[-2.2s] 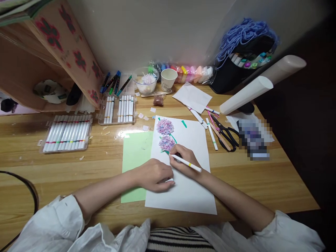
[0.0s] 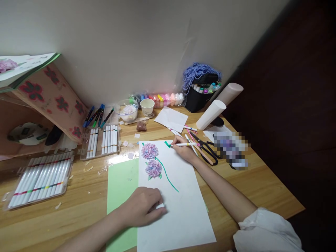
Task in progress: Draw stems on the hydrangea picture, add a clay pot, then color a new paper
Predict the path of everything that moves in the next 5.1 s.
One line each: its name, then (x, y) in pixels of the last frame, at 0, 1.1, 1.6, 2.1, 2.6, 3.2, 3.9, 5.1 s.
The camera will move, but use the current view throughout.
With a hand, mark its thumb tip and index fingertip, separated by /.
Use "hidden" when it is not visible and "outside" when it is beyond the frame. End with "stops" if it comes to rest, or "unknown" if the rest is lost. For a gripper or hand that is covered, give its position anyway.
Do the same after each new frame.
white-barreled green marker: (184, 144) (199, 150) (228, 162) (228, 165) (182, 135) stops
right hand: (173, 145)/(174, 146) (193, 142)/(188, 138) (226, 156)/(227, 152) (220, 152)/(215, 147) (166, 133)/(171, 136) (168, 136)/(173, 140) (168, 137)/(174, 140) (171, 136)/(175, 139)

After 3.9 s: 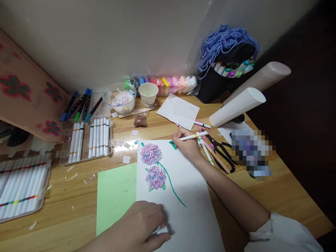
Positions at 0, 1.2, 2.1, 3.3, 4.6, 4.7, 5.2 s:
white-barreled green marker: (192, 137) (195, 135) (195, 135) (194, 135) (183, 162) (185, 158) (207, 182)
left hand: (167, 235)/(161, 234) (167, 235)/(163, 233) (167, 235)/(163, 232) (167, 233)/(161, 233) (169, 233)/(161, 230) (169, 233)/(161, 230) (173, 230)/(165, 227)
right hand: (174, 136)/(181, 141) (177, 135)/(184, 140) (179, 138)/(187, 141) (179, 139)/(187, 143) (164, 160)/(174, 169) (166, 157)/(173, 166) (186, 180)/(186, 174)

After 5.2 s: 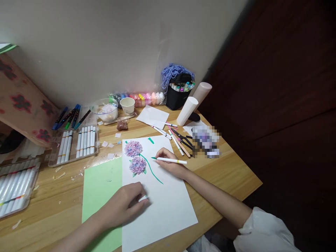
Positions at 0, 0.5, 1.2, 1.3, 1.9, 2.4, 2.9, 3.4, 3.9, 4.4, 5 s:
white-barreled green marker: (171, 160) (168, 156) (165, 156) (164, 156) (164, 158) (169, 163) (163, 176) (167, 191) (154, 155) (97, 152) (97, 152)
white marker cap: (142, 199) (143, 199) (143, 194) (142, 201) (139, 185) (136, 173) (141, 180) (144, 191) (143, 149) (100, 136) (100, 136)
left hand: (148, 200)/(143, 202) (148, 200)/(143, 201) (144, 195)/(140, 203) (141, 192)/(138, 203) (154, 211)/(158, 208) (141, 171)/(142, 175) (146, 180)/(144, 186) (146, 192)/(144, 202) (110, 168)/(115, 158) (103, 160)/(117, 166) (152, 159)/(149, 165)
right hand: (156, 161)/(157, 158) (154, 155)/(155, 154) (154, 153)/(154, 153) (154, 154)/(152, 152) (154, 154)/(152, 153) (158, 160)/(156, 165) (149, 179)/(149, 178) (151, 195)/(152, 198) (143, 151)/(141, 152) (113, 142)/(103, 141) (152, 160)/(148, 161)

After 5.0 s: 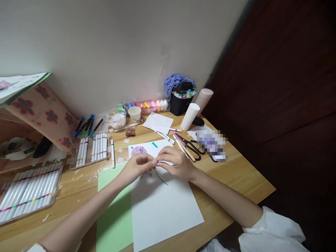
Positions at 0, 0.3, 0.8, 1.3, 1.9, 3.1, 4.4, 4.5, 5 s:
plastic bag of brown clay: (130, 132) (130, 132) (129, 133) (132, 134) (140, 134) hidden (138, 136) stops
left hand: (158, 162)/(156, 167) (158, 160)/(155, 165) (133, 128)/(127, 132) (132, 135)/(128, 135) (137, 130)/(142, 131) (155, 141)/(161, 130) (161, 160)/(165, 161) (161, 162)/(166, 163) (164, 171)/(167, 170)
right hand: (157, 162)/(154, 163) (162, 158)/(162, 159) (142, 126)/(143, 128) (138, 124)/(137, 123) (144, 130)/(143, 129) (134, 169)/(135, 136) (155, 170)/(152, 160) (156, 169)/(153, 162) (167, 161)/(162, 153)

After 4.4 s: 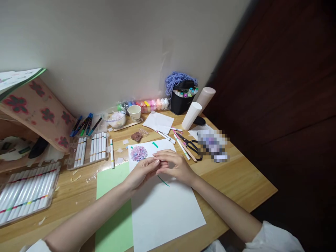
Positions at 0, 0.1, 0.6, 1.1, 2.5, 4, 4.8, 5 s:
piece of brown clay: hidden hidden (165, 157) (161, 148) (159, 151) stops
left hand: (162, 161)/(166, 162) (163, 163)/(167, 164) (166, 172)/(169, 171) (172, 211)/(177, 211) (170, 210)/(177, 212) (170, 210)/(177, 213) (170, 208)/(177, 212) (169, 203)/(176, 205)
right hand: (156, 171)/(153, 161) (158, 170)/(155, 163) (168, 162)/(164, 154) (158, 149)/(157, 145) (160, 163)/(154, 149) (159, 164)/(153, 145) (162, 169)/(157, 151) (163, 169)/(158, 149)

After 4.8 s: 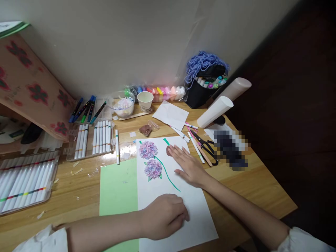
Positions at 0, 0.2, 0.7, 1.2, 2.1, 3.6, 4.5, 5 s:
left hand: (180, 216)/(189, 222) (181, 212)/(188, 215) (180, 167)/(172, 148) (180, 170)/(175, 151) (180, 167)/(172, 147) (189, 209)/(191, 196) stops
right hand: (173, 172)/(169, 149) (175, 172)/(171, 148) (211, 150)/(220, 144) (212, 150)/(221, 144) (178, 163)/(172, 147) (174, 163)/(169, 146) (175, 171)/(165, 155) (174, 172)/(166, 155)

